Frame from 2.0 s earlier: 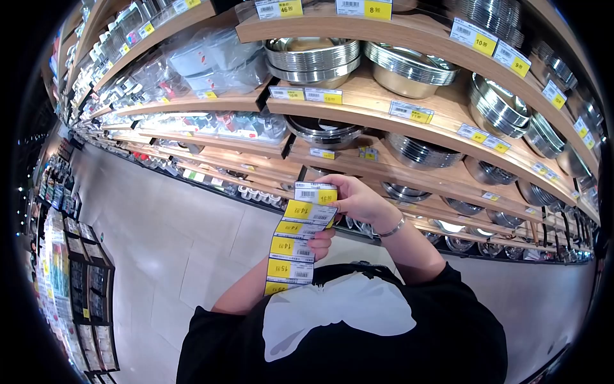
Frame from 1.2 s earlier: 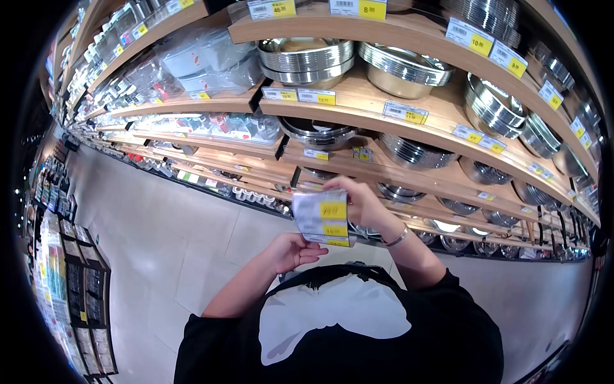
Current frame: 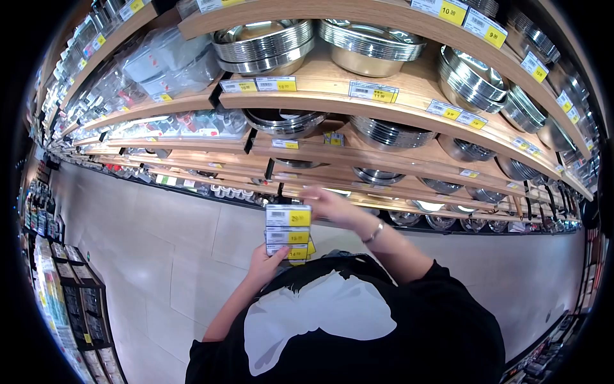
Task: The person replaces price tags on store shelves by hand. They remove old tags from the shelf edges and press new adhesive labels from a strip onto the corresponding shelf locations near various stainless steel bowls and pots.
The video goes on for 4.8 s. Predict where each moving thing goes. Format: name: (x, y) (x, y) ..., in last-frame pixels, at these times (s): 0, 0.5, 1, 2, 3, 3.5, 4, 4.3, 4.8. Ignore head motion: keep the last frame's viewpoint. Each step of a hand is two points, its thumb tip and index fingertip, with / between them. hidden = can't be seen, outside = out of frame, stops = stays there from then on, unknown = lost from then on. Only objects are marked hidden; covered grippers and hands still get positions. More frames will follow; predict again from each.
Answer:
strip of yellow and white price labels: (288, 232) (271, 243) (258, 241) (263, 323) (348, 277) (357, 265) (349, 277) (350, 276) (359, 287)
bunch of loose price tags: (334, 139) (333, 138) (297, 204) (220, 322) (319, 279) (328, 270) (324, 283) (330, 283) (335, 287)
stack of large steel bowls: (391, 133) (391, 133) (391, 133) (391, 133) (386, 134) (375, 128) (373, 125) (380, 120) (367, 131)
left hand: (287, 246)/(289, 241) (273, 255)/(276, 251) (260, 257)/(264, 251) (255, 329)/(252, 321) (346, 289)/(344, 280) (351, 280)/(349, 272) (344, 291)/(342, 286) (343, 287)/(343, 284) (353, 296)/(353, 291)
right hand: (306, 201)/(301, 193) (334, 129)/(333, 131) (313, 207)/(312, 187) (250, 332)/(251, 318) (399, 152)/(400, 137) (399, 150)/(387, 154) (410, 122)/(401, 120) (410, 118)/(402, 118) (418, 133)/(406, 133)

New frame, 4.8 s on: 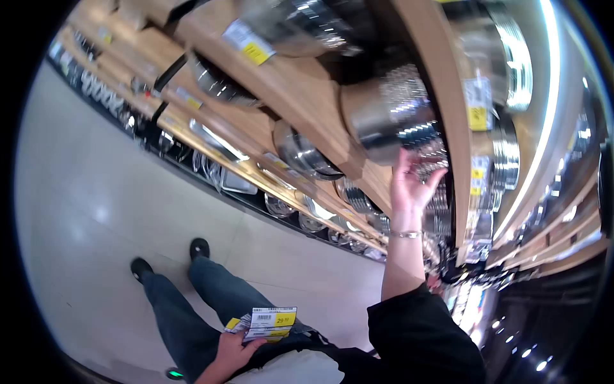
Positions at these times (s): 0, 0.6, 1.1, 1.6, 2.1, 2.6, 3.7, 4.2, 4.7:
strip of yellow and white price labels: (272, 324) (279, 326) (305, 338) (310, 324) (299, 301) (291, 248) (257, 208) (288, 239) (280, 212)
bunch of loose price tags: (238, 324) (240, 327) (267, 347) (272, 331) (263, 294) (253, 243) hidden hidden hidden
stack of large steel bowls: (393, 117) (420, 136) (440, 147) (451, 151) (421, 137) (446, 147) (446, 147) (416, 145) (422, 159)
long clear plastic price tag holder: (365, 153) (365, 153) (365, 153) (365, 153) (365, 153) (341, 144) (377, 211) (374, 227) (364, 216)
left hand: (265, 337)/(259, 326) (274, 343)/(268, 332) (301, 360)/(294, 348) (306, 344)/(293, 333) (280, 315)/(285, 305) (260, 266)/(262, 257) (223, 194)/(216, 192) (248, 222)/(243, 220) (233, 195)/(235, 193)
right hand: (446, 167)/(424, 152) (433, 184)/(457, 171) (426, 158)/(432, 155) (417, 158)/(429, 159) (425, 175)/(409, 167) (315, 90)/(322, 77) (388, 182)/(411, 167) (419, 166)/(427, 162) (454, 183)/(459, 181)

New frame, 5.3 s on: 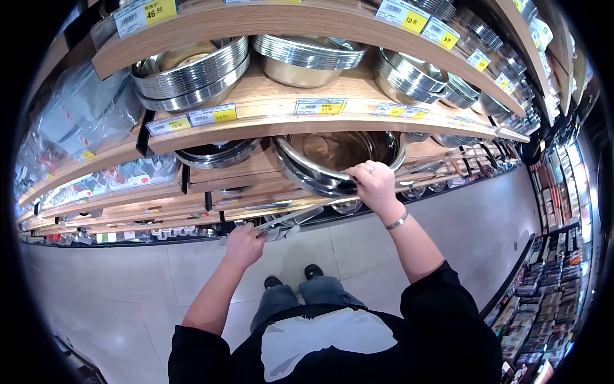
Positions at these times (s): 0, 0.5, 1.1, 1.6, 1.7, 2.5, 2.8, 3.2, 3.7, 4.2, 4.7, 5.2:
strip of yellow and white price labels: (281, 231) (281, 226) (287, 226) (291, 249) (296, 261) (247, 300) (316, 312) (318, 287) (363, 292) (398, 293) (378, 287) (322, 259)
long clear plastic price tag holder: (331, 202) (323, 207) (322, 209) (345, 215) (346, 219) (300, 287) (320, 285) (360, 291) (398, 240) (387, 255) (356, 240) (337, 281)
left hand: (260, 238)/(261, 236) (259, 232)/(259, 231) (265, 232)/(266, 231) (271, 252)/(269, 250) (272, 262)/(272, 261) (236, 303)/(237, 303) (297, 314)/(300, 311) (299, 293)/(300, 289) (376, 282)/(375, 279) (385, 294)/(382, 294) (363, 289)/(366, 286) (314, 248)/(309, 247)
right hand: (358, 172)/(354, 173) (366, 181)/(361, 180) (344, 203)/(350, 188) (348, 210)/(361, 180) (351, 223)/(364, 190) (337, 277)/(334, 276) (350, 264)/(344, 264) (328, 335)/(325, 331) (405, 339)/(393, 339) (366, 199)/(366, 190) (367, 221)/(364, 200) (341, 283)/(342, 281)

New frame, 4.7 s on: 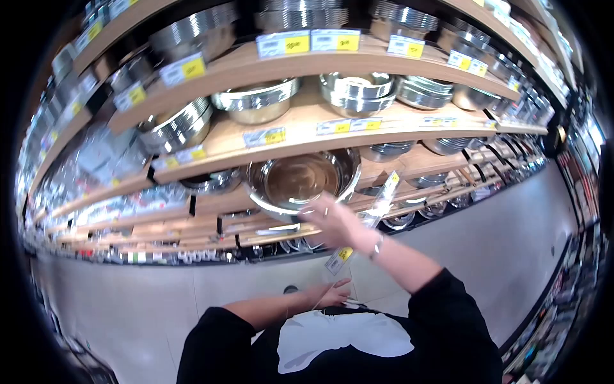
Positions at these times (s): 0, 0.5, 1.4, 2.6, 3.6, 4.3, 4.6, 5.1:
strip of yellow and white price labels: (353, 303) (310, 276) (311, 248) (319, 232) (337, 246) (339, 248) (346, 246) (346, 251)
bunch of loose price tags: hidden (308, 267) (298, 247) (305, 229) hidden hidden hidden hidden
stack of large steel bowls: (302, 184) (302, 184) hidden (299, 184) (304, 220) (302, 224) (305, 219) (306, 220)
large steel bowl: hidden hidden hidden hidden (303, 232) (295, 254) (301, 231) (305, 213)
long clear plastic price tag holder: (341, 258) (329, 296) (327, 257) (316, 264) stops
left hand: (337, 305)/(340, 301) (301, 265)/(298, 265) (306, 253)/(305, 250) (304, 232)/(307, 231) (317, 242)/(322, 241) (322, 240)/(325, 239) (325, 241)/(331, 234) (324, 247)/(330, 243)
right hand: (311, 233)/(304, 213) (316, 297)/(317, 296) (333, 256)/(333, 256) (316, 221)/(318, 206) (306, 230)/(318, 227) (292, 254)/(303, 247) (324, 252)/(337, 245) (338, 243)/(347, 237)

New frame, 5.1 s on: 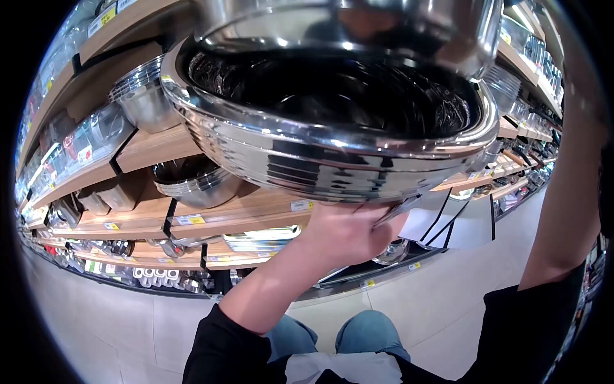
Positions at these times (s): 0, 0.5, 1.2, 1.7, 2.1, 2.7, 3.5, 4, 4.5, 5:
strip of yellow and white price labels: (449, 219) (455, 186) (426, 206) (361, 230) (353, 209) (391, 217) (392, 229) (398, 227) (396, 225) (396, 222)
bunch of loose price tags: hidden (404, 174) (388, 195) (356, 225) (347, 214) (384, 220) (386, 227) (390, 226) stops
stack of large steel bowls: (328, 149) (307, 95) (304, 75) (369, 34) (390, 20) (394, 20) (380, 22) (373, 32) (386, 13) hidden
left hand: (381, 227)/(402, 205) (393, 190)/(397, 183) (372, 209)/(380, 201) (349, 238)/(350, 239) (350, 224)/(349, 222) (385, 238)/(384, 241) (385, 248)/(385, 251) (390, 248)/(388, 250) (388, 245)/(388, 247) (388, 242)/(388, 244)

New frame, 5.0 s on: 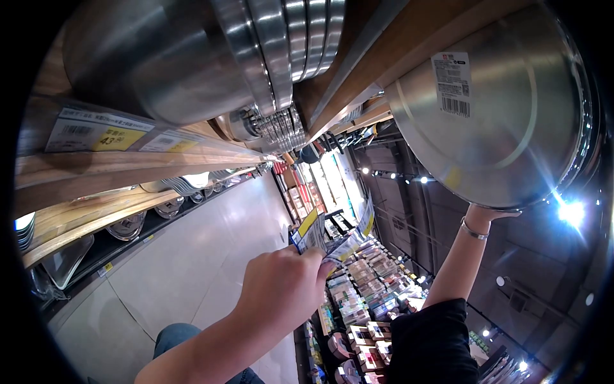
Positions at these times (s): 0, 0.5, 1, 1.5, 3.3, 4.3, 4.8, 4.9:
strip of yellow and white price labels: (353, 240) (348, 235) (347, 235) (353, 233) (253, 336) outside (204, 381) (197, 381)
bunch of loose price tags: (309, 233) (303, 226) (303, 226) (310, 223) (228, 345) outside outside outside
long clear plastic price tag holder: (84, 287) (84, 287) (84, 287) (84, 287) (84, 287) (93, 304) (101, 309) (102, 314)
left hand: (327, 266)/(312, 267) (322, 261)/(307, 262) (321, 263)/(304, 263) (325, 260)/(306, 261) (250, 356)/(235, 356) outside outside outside

